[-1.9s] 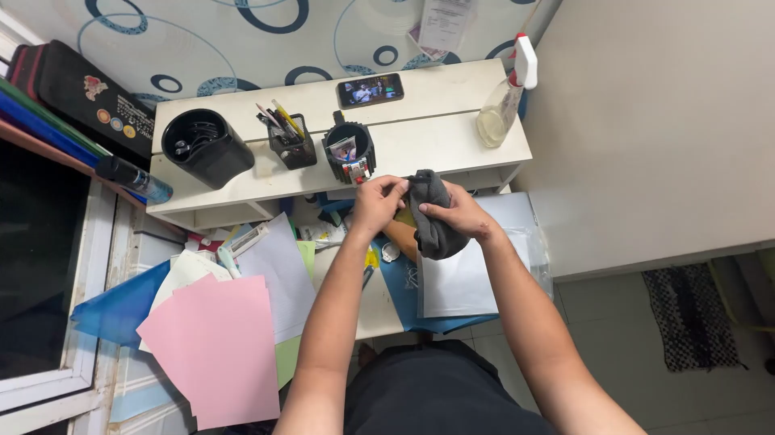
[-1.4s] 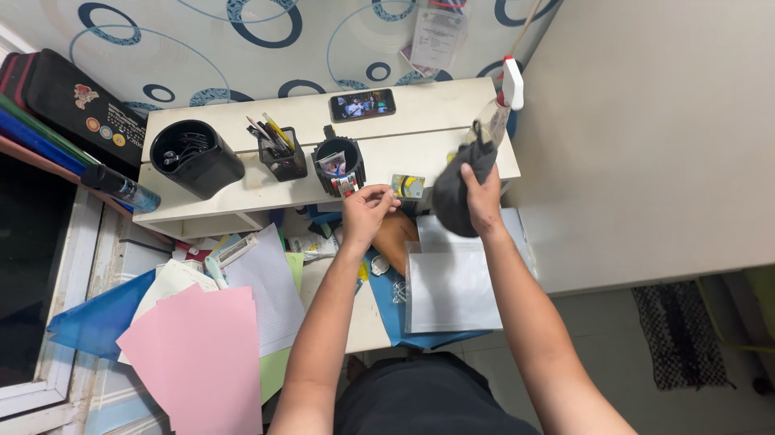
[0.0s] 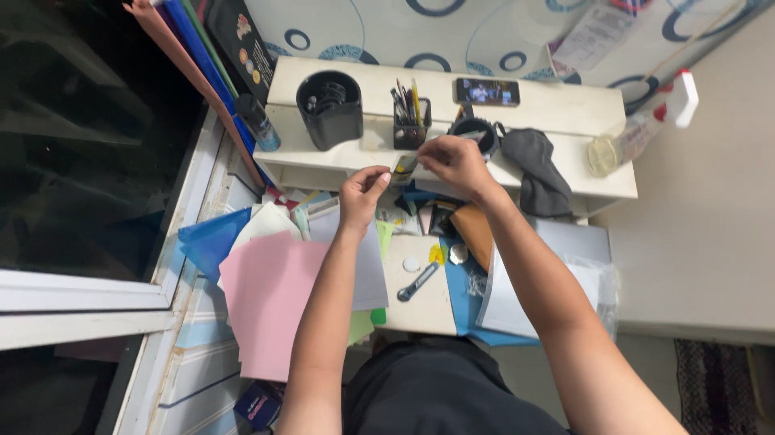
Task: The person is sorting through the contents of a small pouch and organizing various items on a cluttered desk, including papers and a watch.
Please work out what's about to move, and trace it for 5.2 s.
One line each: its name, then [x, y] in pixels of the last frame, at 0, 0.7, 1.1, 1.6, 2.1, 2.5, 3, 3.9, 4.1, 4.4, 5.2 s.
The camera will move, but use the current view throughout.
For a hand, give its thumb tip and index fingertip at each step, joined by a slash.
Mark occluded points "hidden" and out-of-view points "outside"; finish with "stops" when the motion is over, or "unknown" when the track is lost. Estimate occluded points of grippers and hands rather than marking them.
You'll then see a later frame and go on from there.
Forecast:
yellow plastic clip: [436, 255] [436, 255] [436, 255] [436, 255] [436, 255] [436, 255] [435, 258] [447, 268] [439, 275] [406, 271] [461, 192]
left hand: [390, 175]/[388, 168] [397, 110]/[396, 102] [391, 108]/[393, 106] [395, 138]/[385, 118] [396, 210]/[396, 197] [428, 232]/[429, 223] [432, 263]/[429, 252] [440, 283]/[437, 271] [432, 284]/[430, 275] [405, 274]/[400, 256] [448, 190]/[446, 176]
right hand: [422, 160]/[417, 151] [423, 122]/[417, 120] [419, 126]/[415, 122] [406, 136]/[403, 120] [414, 232]/[410, 225] [448, 235]/[447, 228] [438, 274]/[432, 256] [467, 299]/[459, 281] [449, 297]/[454, 279] [408, 287]/[403, 258] [471, 195]/[478, 186]

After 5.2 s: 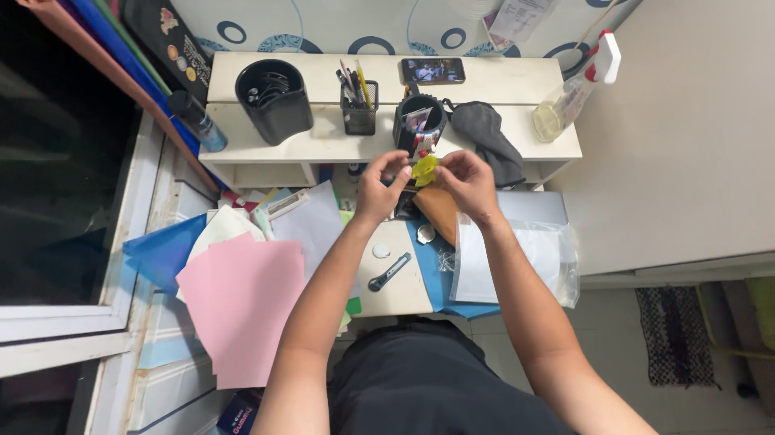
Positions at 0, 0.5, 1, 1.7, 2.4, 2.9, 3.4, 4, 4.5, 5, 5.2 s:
yellow plastic clip: [424, 169] [436, 110] hidden hidden [428, 113] [428, 113] hidden hidden hidden hidden hidden
round silver watch case: [425, 233] [425, 233] [425, 233] [425, 233] [425, 235] [426, 238] [405, 191] [370, 199] [369, 246] [409, 316] [391, 330]
purple Rexona deodorant tube: [418, 120] [410, 105] [410, 102] [408, 102] [417, 102] stops
left hand: [411, 168]/[407, 154] [417, 110]/[413, 81] [410, 109]/[411, 85] [407, 104]/[401, 87] [410, 219]/[413, 211] [396, 229]/[398, 221] [404, 197]/[402, 181] [370, 195]/[369, 195] [363, 259]/[355, 245] [388, 403]/[394, 396] [376, 430]/[382, 434]
right hand: [433, 170]/[440, 161] [445, 110]/[443, 92] [429, 113]/[430, 100] [425, 109]/[428, 103] [419, 241]/[419, 231] [424, 248]/[425, 244] [416, 193]/[412, 185] [377, 205]/[375, 199] [374, 230]/[370, 229] [397, 303]/[400, 302] [378, 321]/[384, 319]

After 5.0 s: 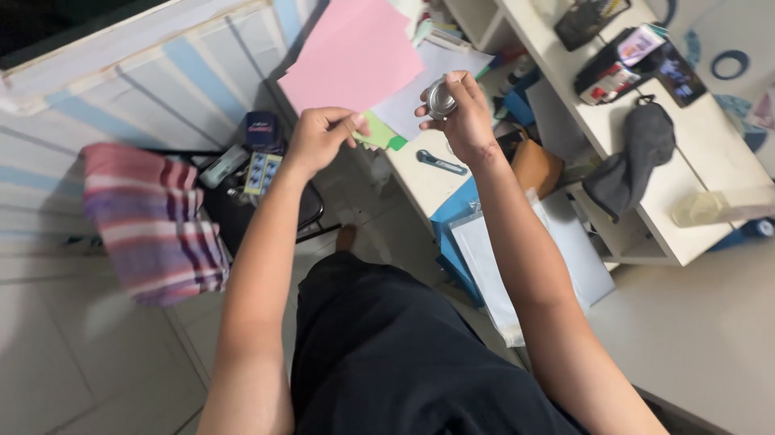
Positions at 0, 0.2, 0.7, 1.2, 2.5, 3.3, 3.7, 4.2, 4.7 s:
round silver watch case: [441, 99] [416, 105] [390, 176] [402, 219] [396, 208] [407, 203] [407, 203] hidden hidden
light blue folder: [455, 242] [455, 242] [455, 242] [455, 242] [455, 242] [457, 215] [458, 209] [448, 222] [460, 195]
left hand: [362, 117]/[368, 129] [334, 132]/[332, 141] [329, 157]/[327, 160] [368, 189]/[372, 188] [369, 189]/[386, 184] [392, 258]/[404, 246] [409, 273]/[419, 264] [423, 260]/[429, 246] [433, 237]/[435, 230]
right hand: [449, 76]/[447, 88] [418, 86]/[421, 97] [397, 159]/[395, 160] [409, 206]/[409, 212] [384, 199]/[396, 198] [442, 261]/[448, 260] [462, 268]/[463, 270] [452, 271]/[449, 279] [428, 255]/[427, 258]

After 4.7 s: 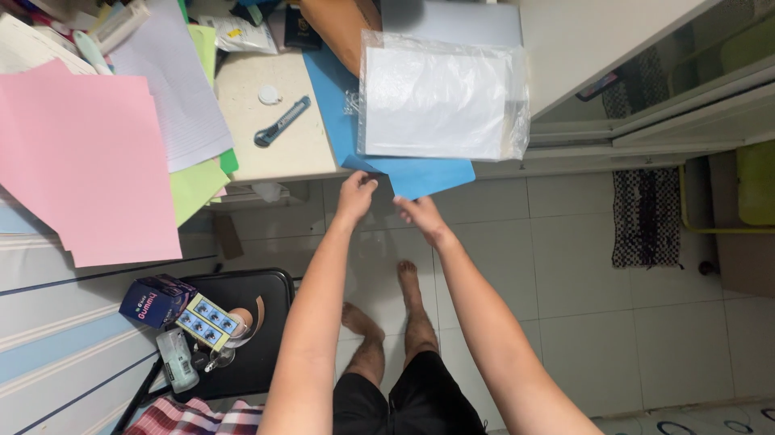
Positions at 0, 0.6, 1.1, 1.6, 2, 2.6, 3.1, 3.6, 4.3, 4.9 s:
white paper in clear plastic sleeve: [442, 99] [442, 99] [442, 99] [442, 99] [436, 98] [435, 111] [377, 75] [187, 40] [64, 36] [64, 36]
silver laptop: [454, 22] [454, 22] [454, 22] [454, 22] [454, 22] [454, 22] [454, 22] [454, 22] [454, 22] [443, 56]
left hand: [377, 181]/[370, 174] [283, 208]/[287, 192] [287, 174]/[292, 155] [405, 66]/[396, 52] [410, 46]/[379, 44] [415, 50]/[383, 23] [355, 42]/[326, 5] [180, 138]/[138, 129] [267, 131]/[262, 118] [399, 64]/[380, 75]
right hand: [392, 197]/[396, 198] [353, 178]/[359, 149] [404, 121]/[410, 100] [484, 49]/[500, 31] [468, 66]/[503, 39] [484, 115]/[517, 121] [436, 50]/[435, 37] [246, 26]/[251, 2] [315, 70]/[330, 56] [477, 103]/[475, 113]

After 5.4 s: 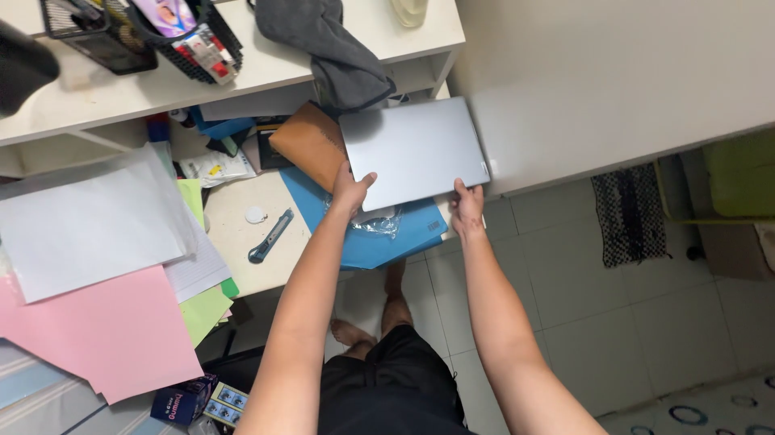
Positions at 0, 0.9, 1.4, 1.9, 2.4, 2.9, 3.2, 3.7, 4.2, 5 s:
silver laptop: [414, 153] [184, 249] [155, 265] [172, 233] [154, 242] [147, 247] stops
tan leather pouch: [309, 144] [309, 144] [309, 144] [309, 144] [309, 144] [309, 144] [317, 153] [294, 158] [265, 182] [261, 187]
clear plastic bag with white mask: [378, 221] [378, 221] [378, 221] [378, 221] [378, 221] [378, 221] [378, 221] [378, 221] [359, 207] [324, 216]
left hand: [378, 170]/[347, 160] [125, 308]/[106, 300] [121, 318]/[105, 321] [134, 287]/[115, 286] [192, 275]/[152, 264] [363, 209]/[353, 185] [391, 182]/[383, 156] [351, 189]/[351, 167] [324, 218]/[318, 193] [304, 239]/[259, 200]
right hand: [455, 175]/[463, 177] [246, 239]/[249, 213] [189, 255]/[198, 227] [208, 219]/[217, 193] [258, 224]/[264, 192] [416, 181]/[432, 149] [397, 173]/[424, 135] [416, 184]/[433, 139] [379, 228]/[376, 222] [359, 232]/[362, 225]

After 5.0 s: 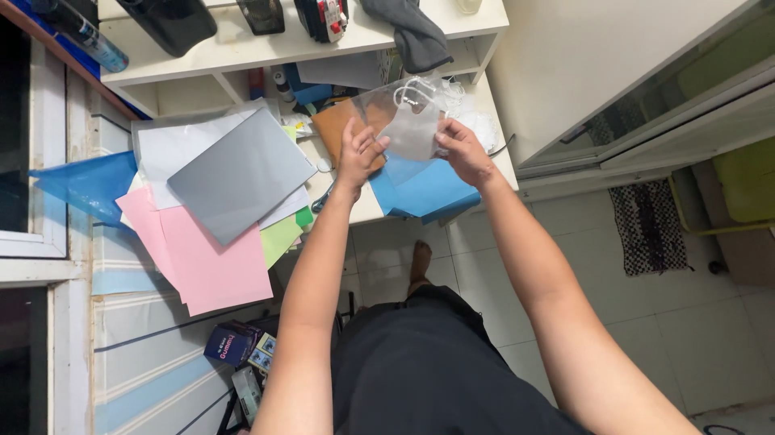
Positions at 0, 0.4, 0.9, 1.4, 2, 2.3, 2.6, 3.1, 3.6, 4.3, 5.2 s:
clear plastic bag with white mask: [406, 123] [403, 162] [388, 140] [395, 145] [433, 147] [395, 170] [355, 204] [361, 177] [396, 153] [376, 173] [354, 146]
stack of white face masks: [451, 94] [451, 94] [443, 99] [444, 103] [443, 94] [386, 121] [348, 153] [352, 127] [392, 98] [377, 104] [410, 101]
left hand: [389, 140]/[351, 120] [385, 141]/[393, 136] [430, 110]/[413, 104] [429, 123]/[408, 98] [440, 117]/[421, 98] [395, 135]/[376, 122] [343, 148]/[337, 152] [341, 106]/[334, 113] [393, 107]/[357, 81] [383, 132]/[349, 92] [340, 115]/[335, 101]
right hand: [432, 135]/[434, 132] [447, 136]/[450, 121] [444, 111]/[460, 81] [445, 118]/[448, 98] [442, 113]/[445, 97] [387, 144]/[390, 125] [373, 141]/[383, 115] [343, 128]/[339, 97] [390, 93]/[384, 86] [373, 113]/[370, 97] [406, 121]/[399, 92]

